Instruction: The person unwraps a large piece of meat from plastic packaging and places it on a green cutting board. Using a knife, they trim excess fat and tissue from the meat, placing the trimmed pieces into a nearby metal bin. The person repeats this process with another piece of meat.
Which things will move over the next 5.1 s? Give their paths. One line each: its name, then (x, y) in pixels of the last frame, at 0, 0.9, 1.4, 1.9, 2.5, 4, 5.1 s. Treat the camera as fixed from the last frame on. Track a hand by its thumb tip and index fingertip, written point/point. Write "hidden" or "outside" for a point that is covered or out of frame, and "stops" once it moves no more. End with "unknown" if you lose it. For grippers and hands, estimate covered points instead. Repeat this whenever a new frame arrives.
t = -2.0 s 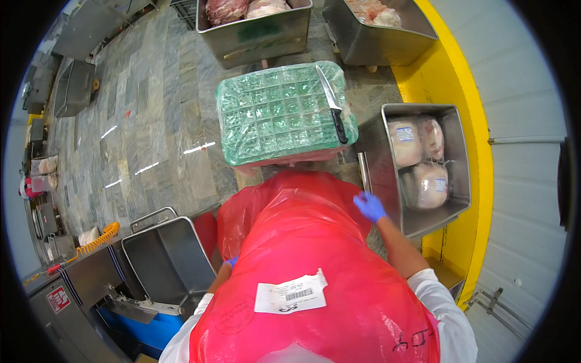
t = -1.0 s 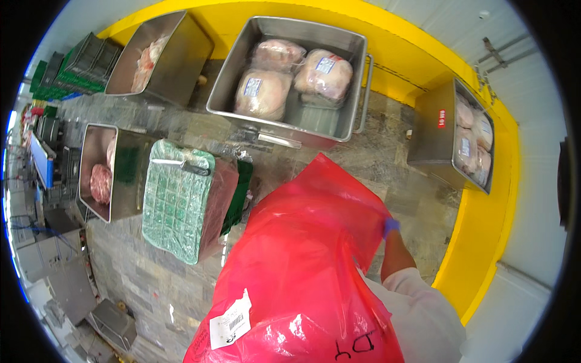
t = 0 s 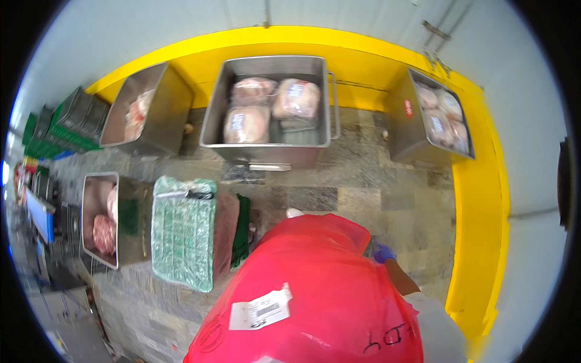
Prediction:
large piece of raw pork: (247, 125) (247, 125) (247, 125) (247, 125) (250, 137) (255, 137) (257, 105)
clear plastic meat wrapper: (245, 124) (245, 124) (245, 124) (245, 124) (249, 138) (254, 137) (257, 104)
left hand: (242, 270)/(245, 273) (217, 260)/(224, 263) (215, 186)/(215, 188) (234, 140)/(231, 141) (223, 161)/(224, 171) (226, 159)/(234, 156) (234, 141)/(243, 144)
right hand: (370, 253)/(374, 250) (361, 205)/(362, 205) (315, 147)/(317, 147) (274, 119)/(280, 116) (265, 118)/(270, 122) (268, 110)/(268, 116) (305, 83)/(301, 88)

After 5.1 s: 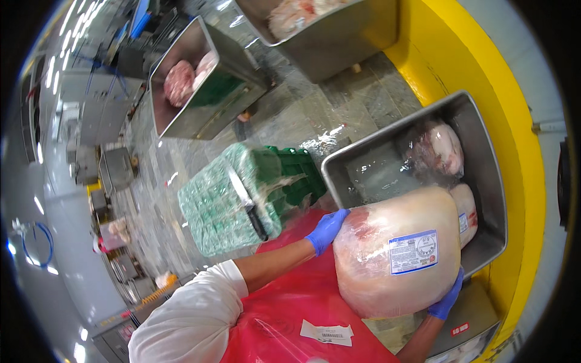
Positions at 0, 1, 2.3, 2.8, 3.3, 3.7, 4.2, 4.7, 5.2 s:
large piece of raw pork: (397, 251) (232, 237) (199, 213) (202, 216) (199, 235) (198, 234) (202, 232) (202, 231) (191, 240)
clear plastic meat wrapper: (399, 251) (227, 235) (198, 215) (200, 216) (197, 238) (197, 238) (202, 238) (202, 241) (194, 251)
left hand: (346, 211)/(352, 216) (218, 241)/(234, 240) (163, 223)/(172, 214) (162, 220)/(174, 211) (183, 263)/(181, 255) (198, 265)/(184, 253) (193, 260)/(185, 259) (182, 264)/(189, 264) (182, 266)/(189, 272)
right hand: (458, 269)/(452, 261) (229, 186)/(237, 189) (175, 192)/(191, 182) (202, 193)/(210, 194) (195, 226)/(186, 197) (197, 229)/(180, 223) (195, 241)/(189, 235) (207, 247)/(196, 238) (214, 277)/(215, 271)

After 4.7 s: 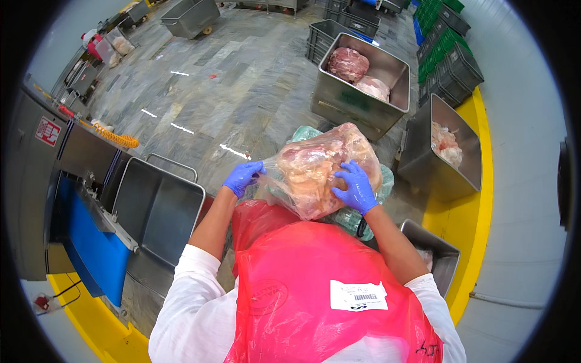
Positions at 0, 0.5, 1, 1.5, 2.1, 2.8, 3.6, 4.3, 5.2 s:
clear plastic meat wrapper: (311, 174) (315, 176) (319, 177) (304, 181) (306, 178) (307, 183) (321, 173) (325, 183) (340, 183)
left hand: (261, 162)/(264, 171) (277, 169)/(274, 180) (284, 197)/(282, 209) (229, 192)/(226, 193) (238, 174)/(244, 174) (240, 192)/(235, 198) (280, 222)/(279, 214) (304, 245)/(311, 241) (315, 213)/(323, 176)
right hand: (336, 190)/(338, 175) (313, 214)/(318, 210) (311, 222)/(316, 217) (324, 222)/(329, 223) (298, 205)/(301, 195) (335, 197)/(336, 197) (323, 177)/(321, 173) (320, 223)/(323, 233) (352, 239)/(352, 243)

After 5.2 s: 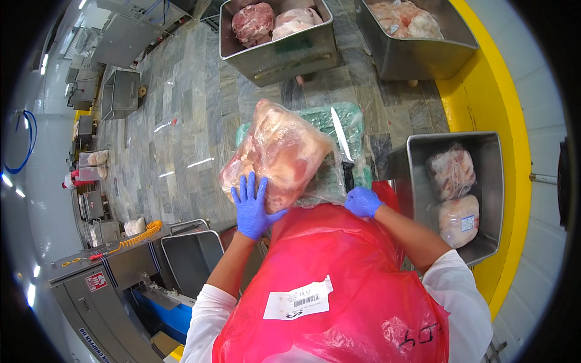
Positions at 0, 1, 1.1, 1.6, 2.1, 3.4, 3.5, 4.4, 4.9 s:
large piece of raw pork: (277, 157) (267, 158) (265, 159) (268, 163) (266, 164) (261, 170) (249, 184) (283, 140) (275, 137)
clear plastic meat wrapper: (292, 163) (274, 160) (271, 162) (287, 164) (273, 164) (266, 169) (256, 184) (287, 148) (266, 168)
left hand: (285, 211)/(263, 177) (228, 175)/(228, 173) (226, 170)/(224, 168) (214, 165)/(222, 161) (243, 195)/(256, 186) (216, 188)/(223, 176) (202, 193)/(212, 180) (251, 171)/(244, 174) (239, 196)/(245, 201)
right hand: (346, 204)/(351, 206) (320, 156)/(323, 157) (316, 173)/(320, 172) (354, 196)/(356, 188) (308, 167)/(308, 139) (309, 127)/(308, 122) (304, 147)/(299, 147) (323, 106)/(320, 109) (294, 127)/(286, 111)

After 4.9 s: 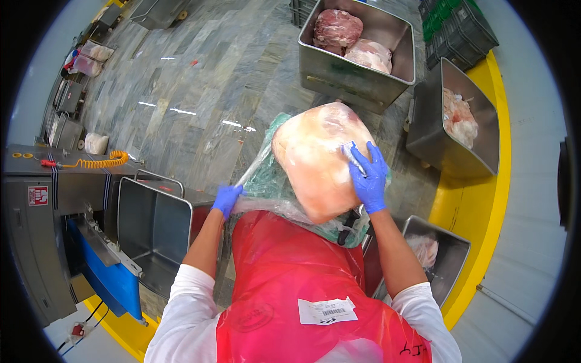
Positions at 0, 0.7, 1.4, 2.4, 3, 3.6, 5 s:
large piece of raw pork: (325, 161) (329, 160) (325, 160) (312, 174) (240, 194) (320, 167) (341, 172)
clear plastic meat wrapper: (295, 181) (271, 188) (306, 190) (311, 176) (240, 194) (255, 195) (330, 204)
left hand: (243, 187)/(244, 194) (251, 188)/(262, 185) (287, 175)/(295, 172) (269, 178)/(282, 175) (206, 183)/(214, 180) (208, 170)/(210, 168) (330, 141)/(321, 118)
right hand: (352, 167)/(356, 149) (269, 193)/(267, 197) (346, 164)/(359, 150) (342, 161)/(347, 150) (281, 182)/(282, 176) (345, 165)/(352, 145) (337, 251)/(337, 246)

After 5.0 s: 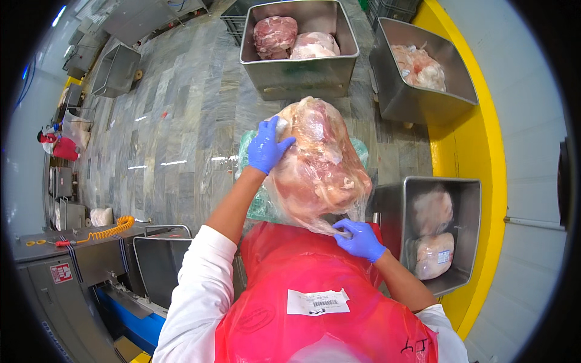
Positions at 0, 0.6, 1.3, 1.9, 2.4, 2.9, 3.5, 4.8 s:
large piece of raw pork: (315, 162) (312, 157) (312, 157) (312, 157) (313, 156) (310, 162) (304, 179) (299, 167)
clear plastic meat wrapper: (313, 193) (303, 198) (280, 201) (277, 216) (280, 210) (277, 179) (297, 182) (294, 180)
left hand: (292, 138)/(277, 120) (239, 168)/(228, 170) (277, 185)/(287, 187) (278, 215)/(287, 221) (275, 211)/(273, 211) (266, 173)/(275, 170) (259, 182)/(271, 181) (279, 156)/(276, 153)
right hand: (337, 235)/(336, 230) (341, 249)/(340, 244) (287, 225)/(289, 222) (293, 223)/(290, 217) (326, 202)/(325, 191) (340, 140)/(343, 139) (325, 161)/(335, 151) (336, 157)/(322, 161)

